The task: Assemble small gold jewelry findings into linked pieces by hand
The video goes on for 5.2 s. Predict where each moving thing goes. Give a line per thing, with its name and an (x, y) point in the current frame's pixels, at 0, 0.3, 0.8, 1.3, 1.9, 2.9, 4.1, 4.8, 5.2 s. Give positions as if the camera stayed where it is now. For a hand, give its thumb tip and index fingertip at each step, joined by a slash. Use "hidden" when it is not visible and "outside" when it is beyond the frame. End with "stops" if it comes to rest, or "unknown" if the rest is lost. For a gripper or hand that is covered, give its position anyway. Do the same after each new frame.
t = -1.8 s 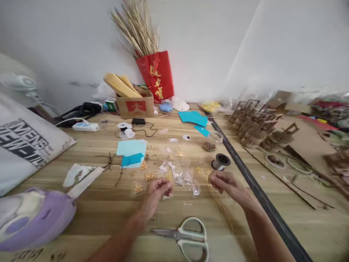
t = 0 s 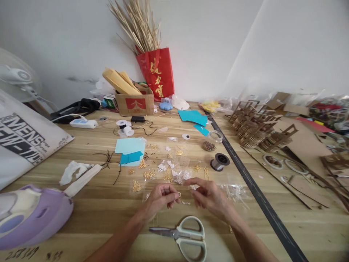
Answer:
left hand: (181, 194)/(177, 200) (182, 196)/(178, 200) (179, 192)/(176, 197) (181, 191)/(178, 197) (180, 189)/(178, 197) (181, 193)/(178, 197) (178, 189)/(176, 194) stops
right hand: (191, 191)/(184, 186) (181, 195)/(178, 196) (183, 189)/(186, 194) (179, 194)/(181, 199) (179, 193)/(181, 199) (182, 196)/(183, 198) (181, 191)/(183, 197) (182, 193)/(179, 194) (184, 195)/(180, 198)

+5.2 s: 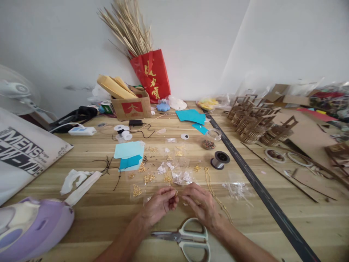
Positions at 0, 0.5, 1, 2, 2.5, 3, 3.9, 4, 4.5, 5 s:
left hand: (176, 193)/(175, 194) (176, 194)/(175, 195) (177, 194)/(175, 195) (178, 195)/(176, 198) (179, 194)/(176, 199) (180, 194)/(175, 200) (181, 196)/(176, 200) (181, 195)/(177, 200) (184, 198)/(175, 198) (176, 194)/(177, 199)

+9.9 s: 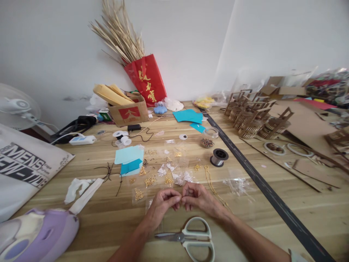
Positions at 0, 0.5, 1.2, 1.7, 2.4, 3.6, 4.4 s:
right hand: (180, 200)/(183, 199) (179, 202)/(183, 200) (182, 197)/(180, 196) (182, 200)/(179, 206) (186, 198)/(185, 201) stops

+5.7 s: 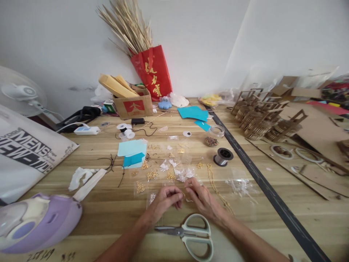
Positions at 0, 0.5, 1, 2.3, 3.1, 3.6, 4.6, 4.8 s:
small gold ring finding: (183, 194) (182, 191) (183, 192) (181, 192) (181, 190) (180, 188) stops
left hand: (185, 195)/(183, 202) (182, 191)/(184, 199) (184, 193)/(181, 199) (183, 192)/(180, 197) (182, 191)/(180, 187) (180, 190)/(181, 189) (178, 188)/(181, 186) (178, 188)/(181, 186)
right hand: (190, 190)/(185, 191) (188, 188)/(185, 191) (186, 191)/(184, 195) (183, 194)/(183, 198) (185, 189)/(185, 192) stops

